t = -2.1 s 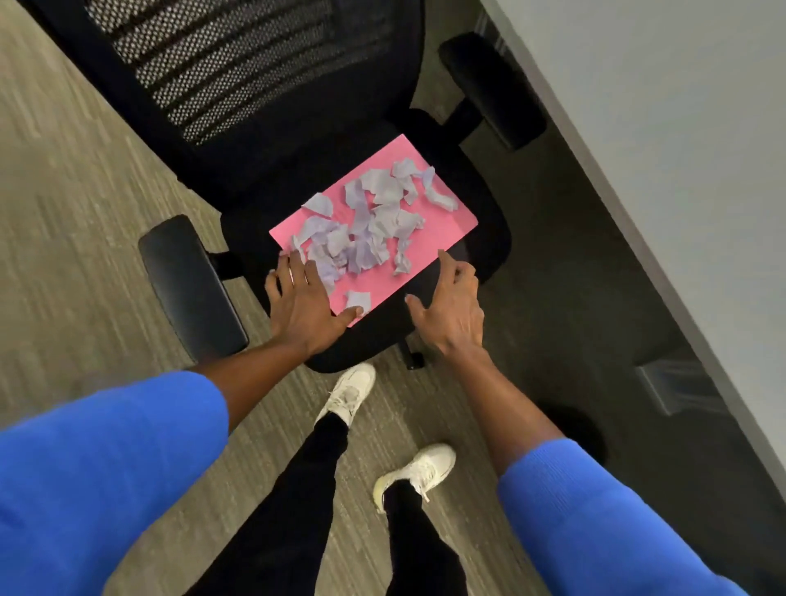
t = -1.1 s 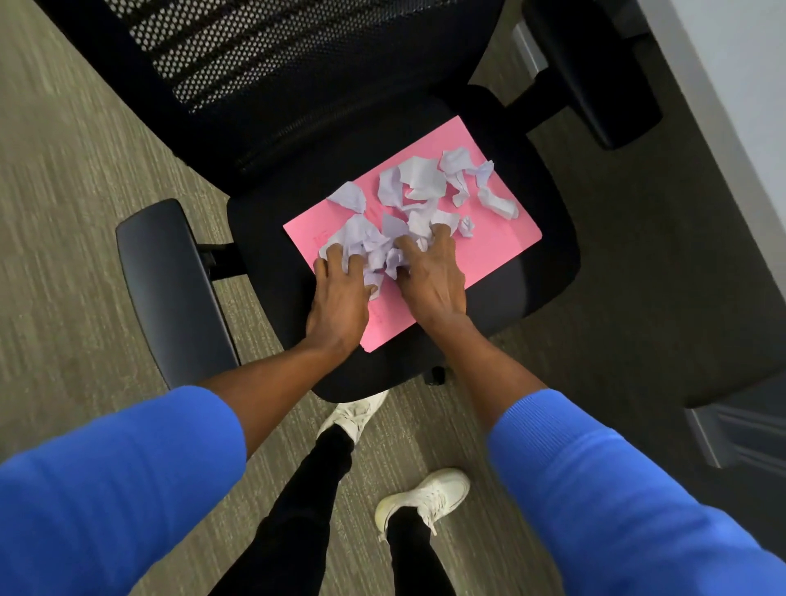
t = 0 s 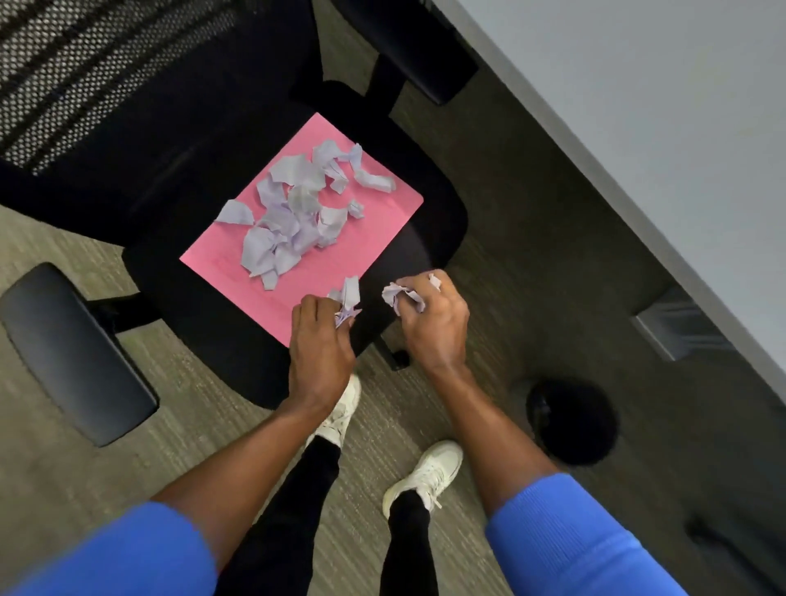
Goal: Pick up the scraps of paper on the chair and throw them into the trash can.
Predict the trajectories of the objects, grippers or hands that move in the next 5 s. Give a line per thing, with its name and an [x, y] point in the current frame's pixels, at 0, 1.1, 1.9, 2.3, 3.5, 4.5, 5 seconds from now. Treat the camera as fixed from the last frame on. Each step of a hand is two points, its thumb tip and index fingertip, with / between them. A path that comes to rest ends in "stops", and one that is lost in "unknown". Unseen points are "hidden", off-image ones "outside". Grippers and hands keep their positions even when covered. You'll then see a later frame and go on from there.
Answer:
bunch of white paper scraps: [345, 302] [605, 431] [602, 427] hidden hidden hidden hidden
bunch of white paper scraps: [405, 295] [602, 444] hidden hidden hidden hidden hidden
bunch of white paper scraps: [268, 252] [268, 252] [268, 252] [268, 252] [268, 252] [286, 257] [293, 267]
bunch of white paper scraps: [313, 224] [313, 224] [313, 224] [313, 224] [313, 224] [309, 235] [326, 239]
left hand: [342, 319]/[337, 314] [576, 429]/[573, 412] [573, 451]/[581, 417] [543, 416]/[538, 414] [318, 283]/[248, 217] [267, 270]/[273, 258] [273, 278]/[282, 272]
right hand: [404, 298]/[398, 287] [605, 444]/[602, 446] [587, 433]/[598, 423] [564, 418]/[575, 409] [321, 265]/[323, 196] [313, 242]/[313, 232] [335, 256]/[335, 246]

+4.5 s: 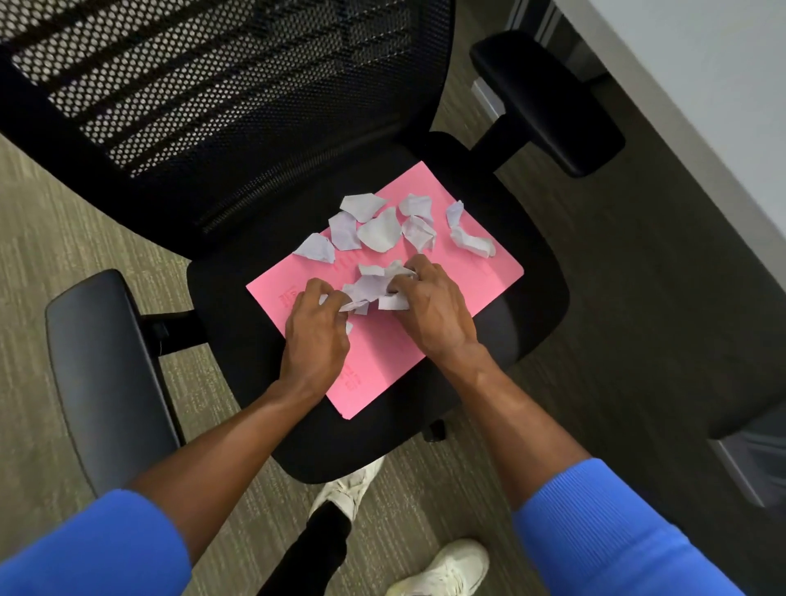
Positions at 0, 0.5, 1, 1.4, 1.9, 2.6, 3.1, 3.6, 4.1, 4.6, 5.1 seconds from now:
bunch of white paper scraps: [351, 301] [363, 318] [444, 370] [579, 451] [670, 579] [661, 581] [647, 561] hidden hidden hidden hidden
bunch of white paper scraps: [387, 285] [406, 295] [486, 373] [604, 483] outside [664, 581] [665, 573] hidden hidden hidden hidden
bunch of white paper scraps: [354, 227] [354, 227] [354, 227] [354, 227] [354, 227] [354, 227] [354, 227] [354, 227] [354, 227] [354, 227] [372, 223]
bunch of white paper scraps: [438, 226] [438, 226] [438, 226] [438, 226] [438, 226] [438, 226] [438, 226] [438, 226] [438, 226] [438, 226] [417, 220]
left hand: [336, 317]/[344, 304] [344, 329]/[355, 325] [423, 381]/[433, 377] [560, 453]/[570, 450] [661, 573]/[657, 561] outside/[649, 547] [637, 583]/[618, 565] [578, 506]/[560, 500] [487, 332]/[480, 333] [375, 259]/[328, 195] [382, 257]/[376, 199]
right hand: [394, 297]/[395, 285] [417, 318]/[420, 307] [504, 391]/[502, 384] [618, 512]/[615, 498] outside outside/[678, 595] outside/[685, 587] [634, 515]/[640, 497] [527, 359]/[551, 329] [389, 293]/[437, 217] [391, 280]/[407, 192]

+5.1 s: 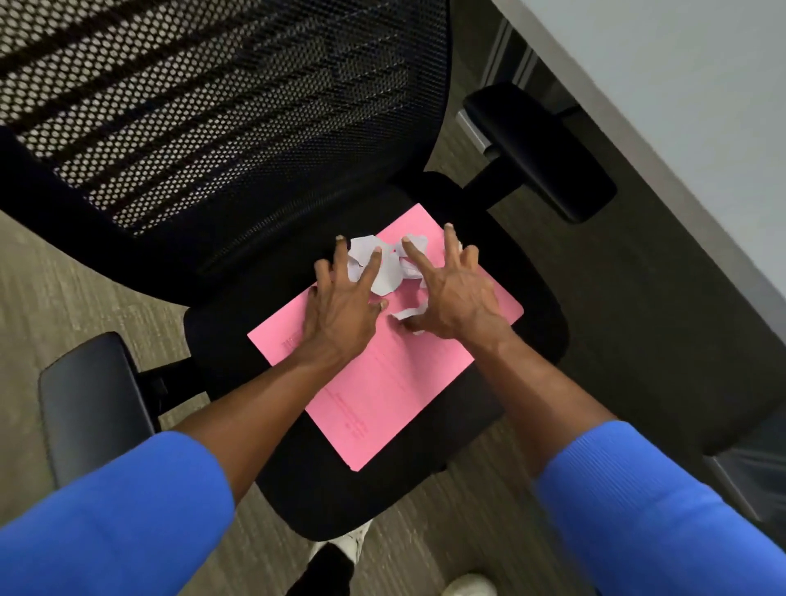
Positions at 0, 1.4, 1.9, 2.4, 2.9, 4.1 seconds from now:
bunch of white paper scraps: [372, 264] [375, 296] [393, 307] [412, 316] [501, 365] outside
bunch of white paper scraps: [416, 261] [437, 264] [438, 296] [448, 315] [557, 407] outside
left hand: [384, 300]/[377, 243] [353, 314]/[362, 304] [374, 322]/[380, 312] [396, 332]/[401, 318] [485, 383]/[487, 382] outside
right hand: [394, 323]/[407, 236] [441, 271]/[439, 257] [451, 299]/[451, 294] [451, 318]/[454, 314] [553, 414]/[561, 411] outside

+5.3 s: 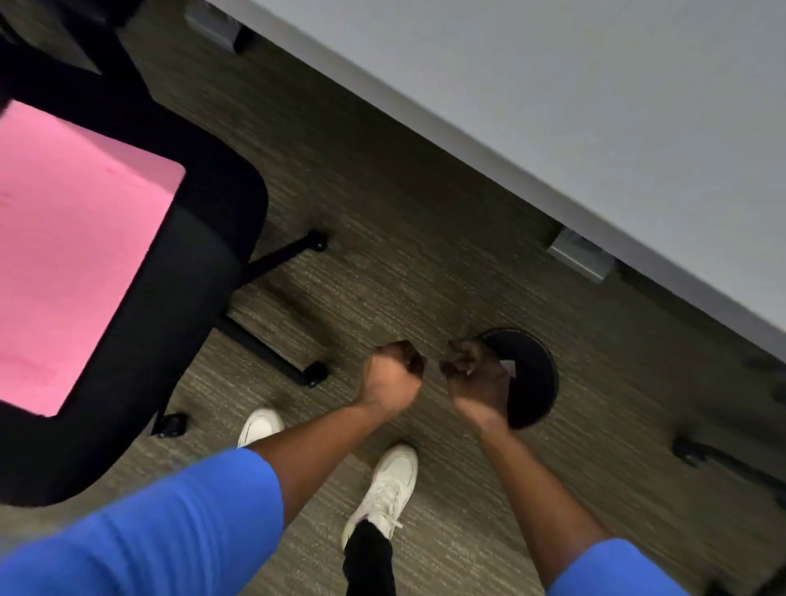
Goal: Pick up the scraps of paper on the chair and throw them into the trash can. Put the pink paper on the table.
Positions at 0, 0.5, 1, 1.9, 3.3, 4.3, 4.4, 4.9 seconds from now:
pink paper folder: [61, 252] [61, 252] [61, 252] [84, 297] [221, 146] outside outside outside
left hand: [419, 357]/[412, 366] [181, 268]/[184, 281] outside outside outside outside outside outside
right hand: [444, 366]/[450, 351] [278, 323]/[277, 296] [124, 292]/[155, 264] [135, 311]/[153, 280] [464, 220]/[615, 41] outside outside outside

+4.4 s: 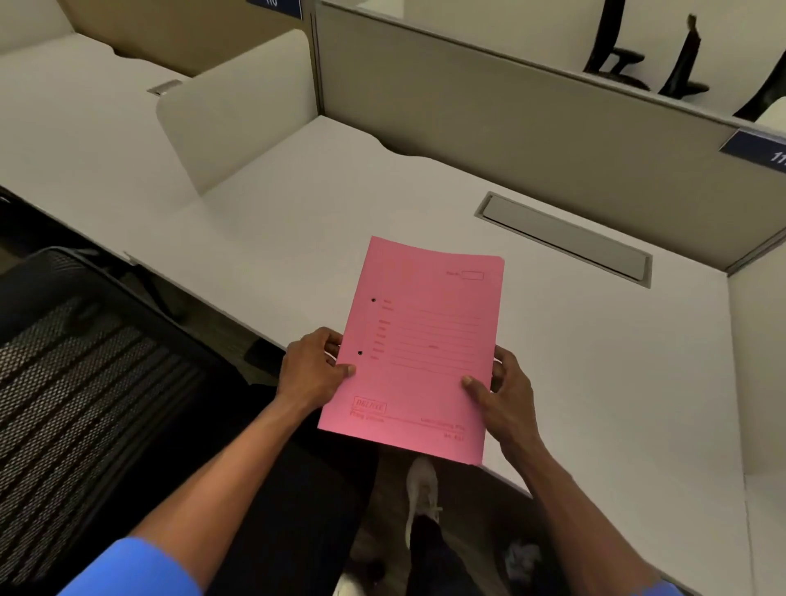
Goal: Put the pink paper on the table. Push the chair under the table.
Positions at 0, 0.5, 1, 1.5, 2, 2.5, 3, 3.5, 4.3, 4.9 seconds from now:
pink paper folder: [419, 348] [439, 256] [451, 210] [448, 202] stops
left hand: [355, 365]/[341, 344] [388, 269]/[382, 254] [409, 215]/[405, 205] [415, 201]/[402, 191] [425, 207]/[406, 195] [426, 206]/[406, 191] [421, 212]/[413, 220] [379, 324]/[370, 334] [321, 575]/[310, 583] outside
right hand: [464, 372]/[483, 348] [480, 292]/[487, 260] [480, 241]/[486, 213] [467, 226]/[477, 210] [464, 225]/[475, 216] [465, 223]/[474, 217] [471, 253]/[479, 242] [454, 338]/[456, 333] [426, 547]/[426, 533] outside

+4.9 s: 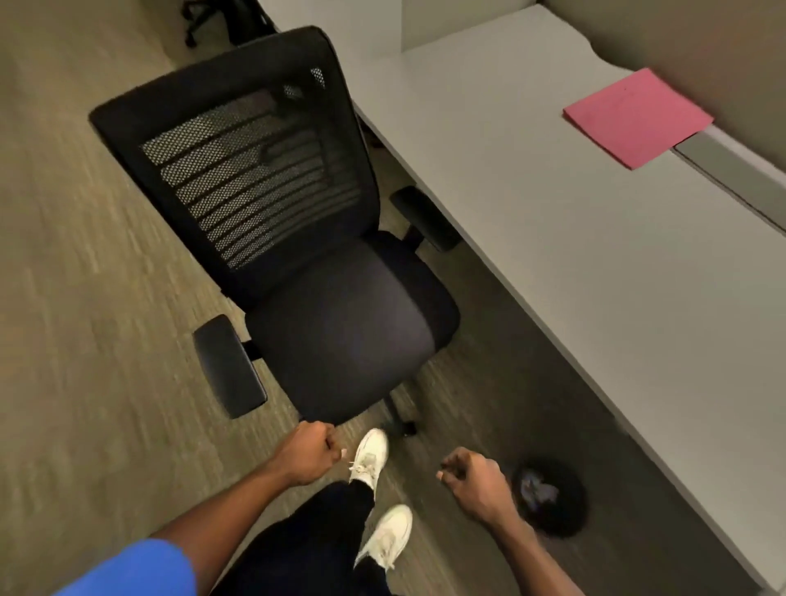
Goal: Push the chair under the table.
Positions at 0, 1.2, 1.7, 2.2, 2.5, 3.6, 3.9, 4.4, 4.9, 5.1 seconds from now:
black mesh office chair: [307, 264] [307, 264] [307, 264] [307, 264] [307, 264] [366, 349] [372, 358] [374, 358] [386, 351] [405, 344]
left hand: [343, 450]/[330, 456] [172, 240]/[157, 219] [174, 200]/[182, 204] [195, 244]/[203, 248] [218, 283]/[221, 285] [137, 274]/[178, 207] [195, 282]/[227, 235] [212, 290]/[238, 246] [245, 281]/[267, 237] [274, 271]/[292, 233]
right hand: [438, 475]/[444, 471] [207, 389]/[248, 361] [213, 397]/[245, 359] [273, 427]/[291, 384] [290, 441]/[314, 408] [212, 448]/[267, 448] [217, 430]/[293, 447] [262, 431]/[331, 451] [282, 407]/[370, 427] [323, 391]/[406, 411]

